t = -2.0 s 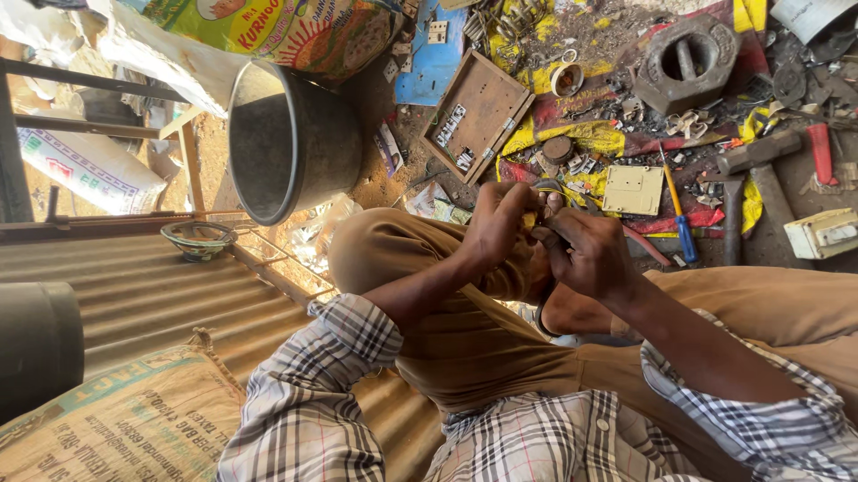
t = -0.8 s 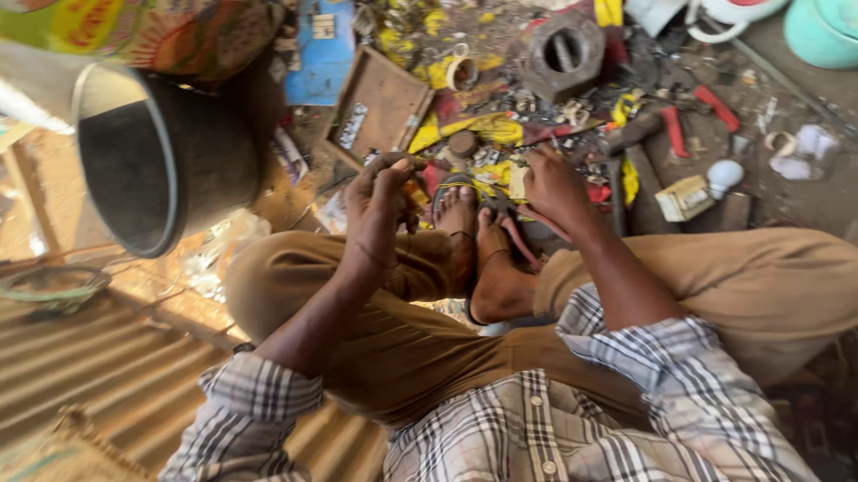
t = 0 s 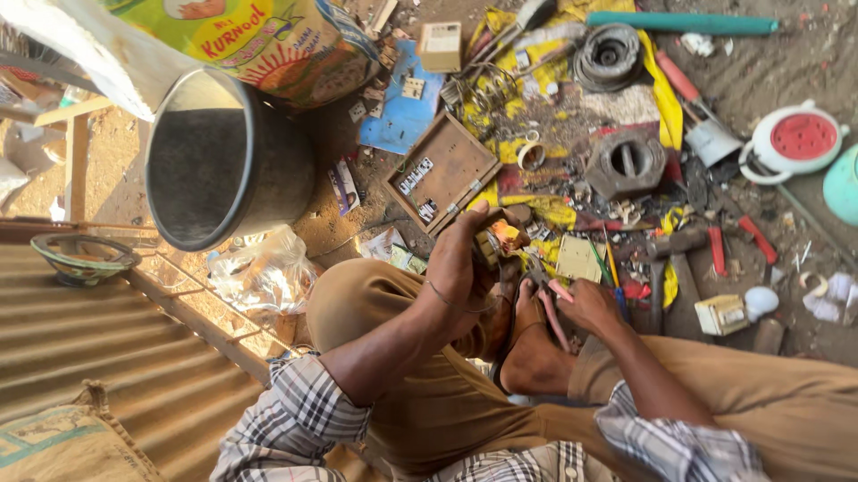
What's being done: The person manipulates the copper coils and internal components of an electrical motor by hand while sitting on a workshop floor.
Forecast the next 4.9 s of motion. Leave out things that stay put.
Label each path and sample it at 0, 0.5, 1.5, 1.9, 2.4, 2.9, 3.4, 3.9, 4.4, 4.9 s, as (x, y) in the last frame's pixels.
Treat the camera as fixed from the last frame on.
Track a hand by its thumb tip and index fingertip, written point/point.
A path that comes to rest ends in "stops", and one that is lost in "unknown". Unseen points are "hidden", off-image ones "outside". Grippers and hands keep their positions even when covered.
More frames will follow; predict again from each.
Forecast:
small motor with copper coils: (497, 241) (507, 259) (502, 264) (511, 262) (472, 238) (512, 249) (473, 247) (497, 259) (515, 261) (518, 258)
pink-handled pliers: (546, 289) (593, 276) (570, 303) (564, 299) (550, 270) (569, 270) (561, 253) (586, 268) (635, 298) (635, 298)
left hand: (476, 211)/(505, 222) (498, 217)/(518, 228) (508, 251)/(506, 245) (499, 240)/(504, 243) (454, 198)/(480, 213) (491, 243)/(514, 240) (445, 237)/(478, 223) (473, 253)/(500, 231) (495, 250)/(518, 238) (493, 246)/(525, 237)
right hand: (558, 301)/(575, 300) (593, 330)/(574, 302) (596, 340)/(580, 309) (576, 327)/(562, 309) (545, 281)/(556, 260) (580, 270)/(575, 251) (575, 276)/(567, 260) (515, 292)/(516, 252) (528, 279)/(526, 263) (548, 267)/(550, 263)

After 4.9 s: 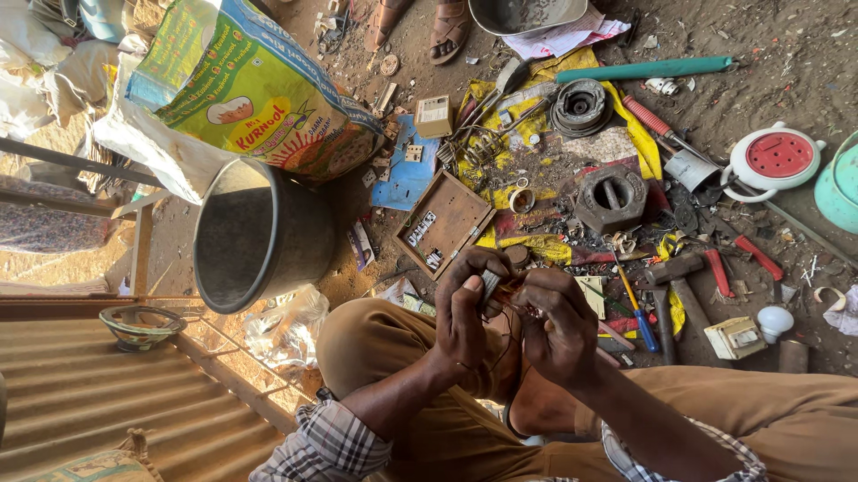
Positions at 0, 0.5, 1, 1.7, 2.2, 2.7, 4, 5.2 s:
small motor with copper coils: (497, 291) (501, 281) (509, 296) (453, 292) (468, 297) (495, 324) (492, 333) (490, 351)
green-handled screwdriver: hidden hidden (633, 283) (589, 302) (605, 284) (571, 329) (547, 342) (548, 354)
left hand: (473, 281)/(501, 272) (480, 273)/(498, 272) (485, 278)/(511, 284) (431, 261)/(464, 275) (468, 280)/(471, 265) (515, 348)/(498, 291) (515, 334)/(498, 300) (514, 366)/(503, 320)
right hand: (527, 299)/(525, 294) (508, 315)/(506, 297) (522, 306)/(526, 302) (602, 308)/(599, 303) (589, 289)/(588, 273) (573, 344)/(572, 319) (550, 353)/(545, 330) (549, 369)/(544, 353)

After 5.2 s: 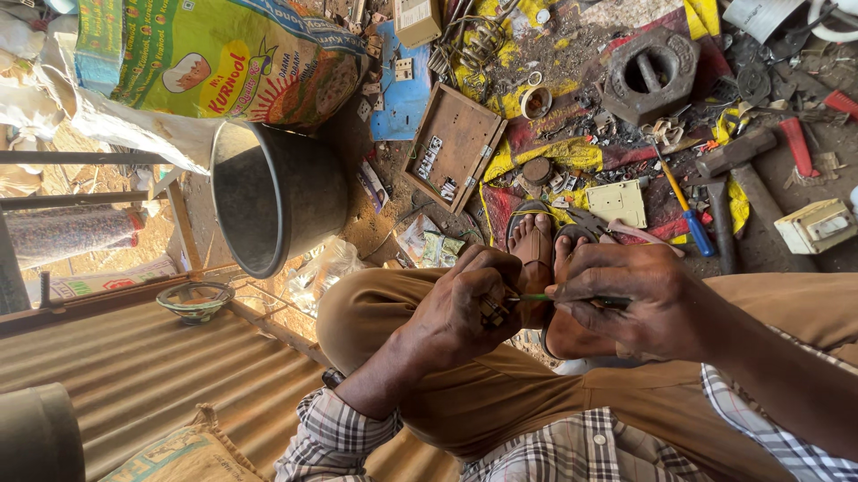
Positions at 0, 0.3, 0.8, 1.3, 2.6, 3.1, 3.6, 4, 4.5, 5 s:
small motor with copper coils: (495, 307) (495, 309) (498, 312) (499, 308) (495, 311) (459, 266) (478, 286) (485, 293) (478, 266) (469, 263)
green-handled screwdriver: (566, 297) (566, 296) (564, 302) (564, 308) (578, 293) (553, 283) (548, 307) (548, 308) (531, 291) (528, 285)
left hand: (528, 314)/(501, 274) (529, 320)/(499, 280) (530, 325)/(495, 287) (535, 318)/(488, 288) (522, 323)/(477, 293) (420, 217)/(485, 240) (433, 234)/(489, 246) (447, 248)/(498, 260) (433, 223)/(484, 242) (412, 225)/(475, 238)
right hand: (567, 314)/(560, 299) (566, 310)/(560, 298) (577, 317)/(574, 303) (567, 334)/(557, 308) (582, 312)/(570, 286) (566, 296)/(548, 268) (572, 346)/(537, 303) (575, 345)/(534, 306) (547, 333)/(520, 286) (545, 313)/(521, 281)

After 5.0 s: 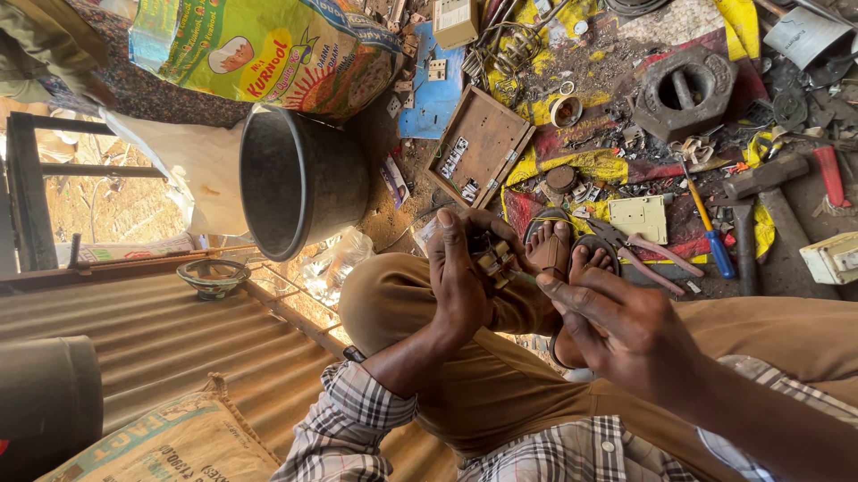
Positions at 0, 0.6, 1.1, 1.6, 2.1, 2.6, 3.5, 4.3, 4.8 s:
green-handled screwdriver: (552, 287) (539, 278) (550, 275) (545, 281) (551, 279) (554, 278) (574, 273) (553, 282) (559, 288)
left hand: (442, 217)/(502, 236) (447, 208)/(510, 229) (440, 203)/(510, 217) (454, 209)/(512, 228) (442, 203)/(501, 212) (455, 207)/(515, 224) (440, 201)/(498, 202) (446, 204)/(513, 219) (454, 204)/(517, 224)
right hand: (566, 315)/(547, 281) (542, 307)/(529, 271) (556, 299)/(543, 271) (549, 300)/(537, 273) (534, 274)/(531, 263) (559, 297)/(546, 274) (562, 277)/(556, 256) (564, 302)/(542, 277) (567, 307)/(548, 278)

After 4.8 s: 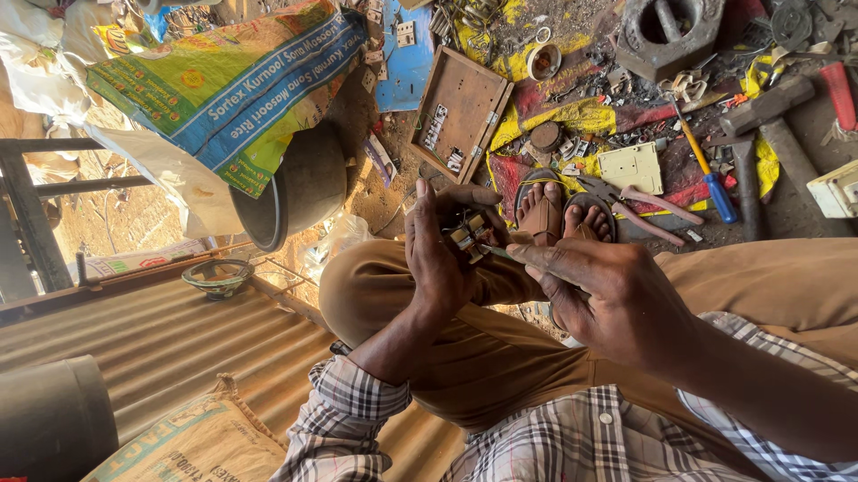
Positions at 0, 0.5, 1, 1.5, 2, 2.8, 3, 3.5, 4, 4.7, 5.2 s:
small motor with copper coils: (472, 236) (478, 243) (480, 244) (486, 249) (480, 249) (500, 267) (505, 274) (501, 266) (491, 260) (509, 282) (511, 282)
green-handled screwdriver: (532, 262) (541, 270) (542, 268) (535, 271) (531, 269) (551, 282) (556, 282) (556, 281) (546, 280) (566, 292) (570, 296)
left hand: (416, 186)/(487, 198) (424, 185)/(497, 206) (434, 186)/(501, 210) (444, 182)/(509, 212) (433, 186)/(501, 215) (466, 200)/(530, 241) (480, 197)/(535, 242) (476, 187)/(535, 221) (453, 190)/(513, 213) (485, 209)/(511, 221) (492, 210)/(519, 214)
right hand: (543, 281)/(519, 253) (544, 280)/(526, 257) (546, 279)/(518, 248) (554, 300)/(519, 261) (559, 309)/(525, 266) (572, 308)/(539, 280) (567, 304)/(545, 277) (574, 306)/(547, 278) (568, 321)/(532, 278) (566, 309)/(547, 286) (558, 308)/(537, 294)

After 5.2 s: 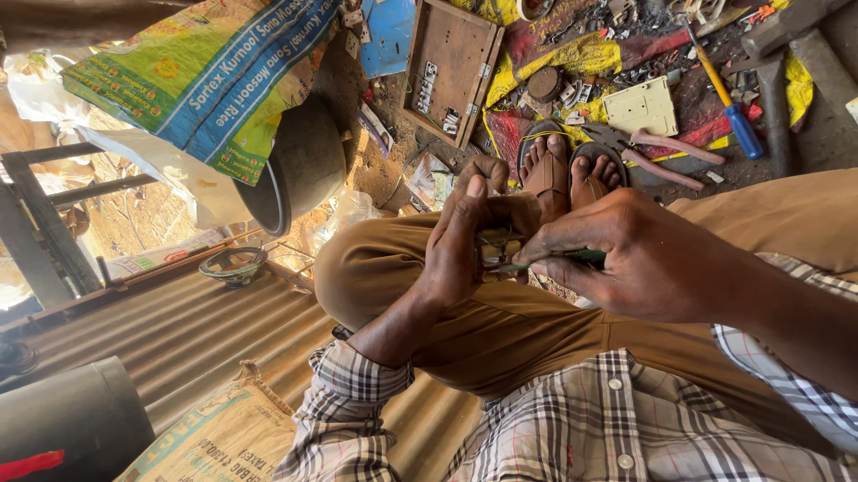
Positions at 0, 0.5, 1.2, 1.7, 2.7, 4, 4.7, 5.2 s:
small motor with copper coils: (499, 250) (486, 232) (481, 227) (489, 230) (476, 215) (521, 276) (485, 224) (503, 248)
green-handled screwdriver: (558, 260) (541, 247) (531, 242) (534, 249) (533, 229) (568, 273) (537, 240) (552, 251)
left hand: (470, 176)/(502, 177) (439, 163)/(509, 211) (426, 167)/(495, 198) (435, 164)/(493, 193) (415, 165)/(446, 168) (525, 205)/(536, 155) (420, 170)/(459, 163) (481, 184)/(506, 171)
right hand: (545, 274)/(522, 262) (567, 280)/(540, 247) (559, 273)/(522, 241) (555, 270)/(521, 247) (559, 245)/(529, 217) (583, 292)/(555, 278) (572, 275)/(531, 236) (578, 268)/(546, 252)

